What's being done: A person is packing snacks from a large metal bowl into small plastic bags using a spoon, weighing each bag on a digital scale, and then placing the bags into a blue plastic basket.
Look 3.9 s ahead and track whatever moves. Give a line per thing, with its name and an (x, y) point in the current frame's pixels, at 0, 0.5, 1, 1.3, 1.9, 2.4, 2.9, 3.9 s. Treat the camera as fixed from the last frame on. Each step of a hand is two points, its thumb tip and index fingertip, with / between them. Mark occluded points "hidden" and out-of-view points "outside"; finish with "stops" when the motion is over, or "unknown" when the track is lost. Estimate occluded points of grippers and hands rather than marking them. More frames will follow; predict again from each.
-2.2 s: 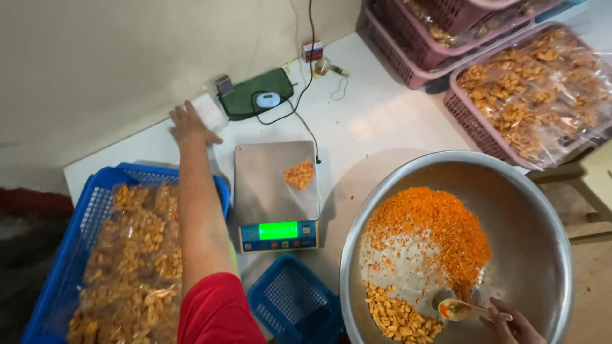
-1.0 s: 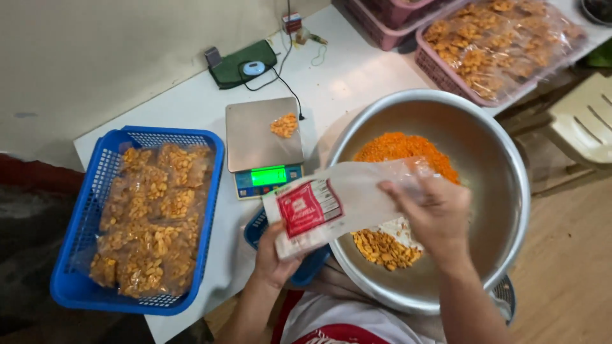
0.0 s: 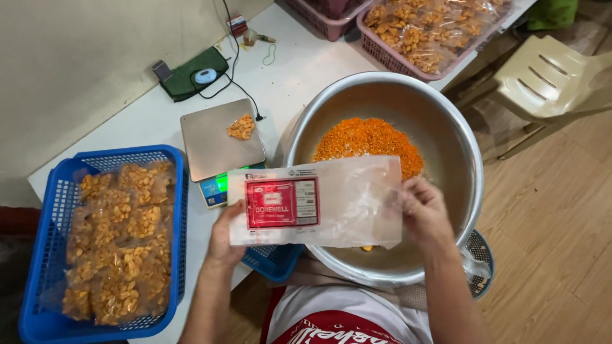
plastic wrapper with red label: (314, 203) (372, 197) (604, 192) outside (473, 253) (470, 262) stops
rubber-banded bundle of small bags: hidden hidden (501, 251) outside (476, 258) (471, 265) (548, 264) (340, 235)
left hand: (243, 201)/(257, 195) (370, 197)/(365, 179) outside outside (506, 280)/(526, 269) (454, 241)/(459, 240) (496, 274)/(488, 221) (350, 239)/(326, 205)
right hand: (397, 189)/(395, 190) (388, 214)/(373, 195) (536, 263)/(481, 211) outside (457, 259)/(465, 268) (461, 261)/(459, 263) (530, 266)/(524, 252) (348, 225)/(365, 207)

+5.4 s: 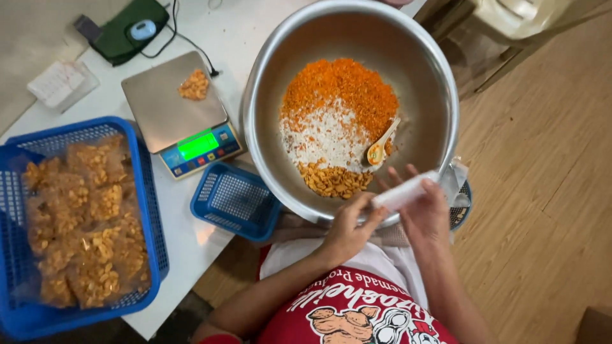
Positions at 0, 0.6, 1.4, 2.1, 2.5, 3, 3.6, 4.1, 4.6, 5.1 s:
thin stack of small plastic bags: (404, 194) (354, 183) (345, 181) (344, 181) (346, 162) (320, 156) (302, 155) (38, 55) (80, 104) (80, 104)
small clear plastic bag: hidden hidden hidden hidden hidden hidden (353, 148) (332, 141) (279, 129) (249, 225)
left hand: (389, 217)/(384, 208) (346, 178)/(348, 173) (326, 178)/(336, 178) (330, 182)/(332, 166) (335, 177)/(337, 158) (315, 168)/(310, 156) (281, 152)/(281, 146) (23, 68)/(31, 68) (219, 151)/(224, 135) (244, 202)/(242, 209)
right hand: (423, 178)/(411, 169) (390, 189)/(388, 182) (378, 190)/(383, 183) (380, 192)/(375, 185) (370, 165)/(377, 163) (345, 152)/(351, 152) (376, 148)/(376, 143) (346, 143)/(347, 139) (297, 141)/(297, 136) (386, 146)/(398, 136)

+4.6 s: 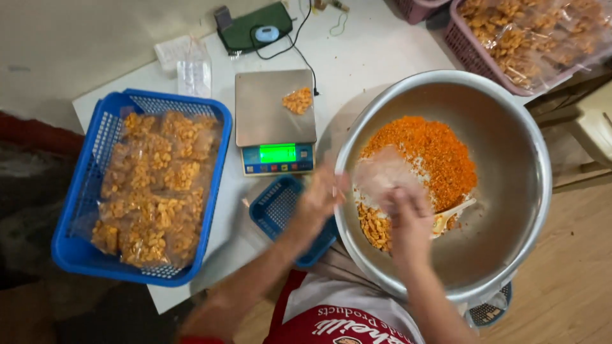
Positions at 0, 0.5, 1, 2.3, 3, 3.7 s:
cream plastic spoon: (449, 216) (448, 221) (446, 218) (435, 228) (418, 220) (459, 211)
small clear plastic bag: (381, 177) (299, 246) (306, 232) (386, 240) (373, 228) (387, 230)
left hand: (320, 177)/(327, 162) (304, 222)/(298, 228) (296, 211)/(308, 202) (393, 248)/(391, 228) (375, 241)/(382, 204) (384, 247)/(399, 211)
right hand: (395, 195)/(395, 190) (459, 222)/(473, 218) (458, 207)/(463, 211) (453, 227)/(453, 224) (426, 217)/(426, 213) (481, 216)/(482, 213)

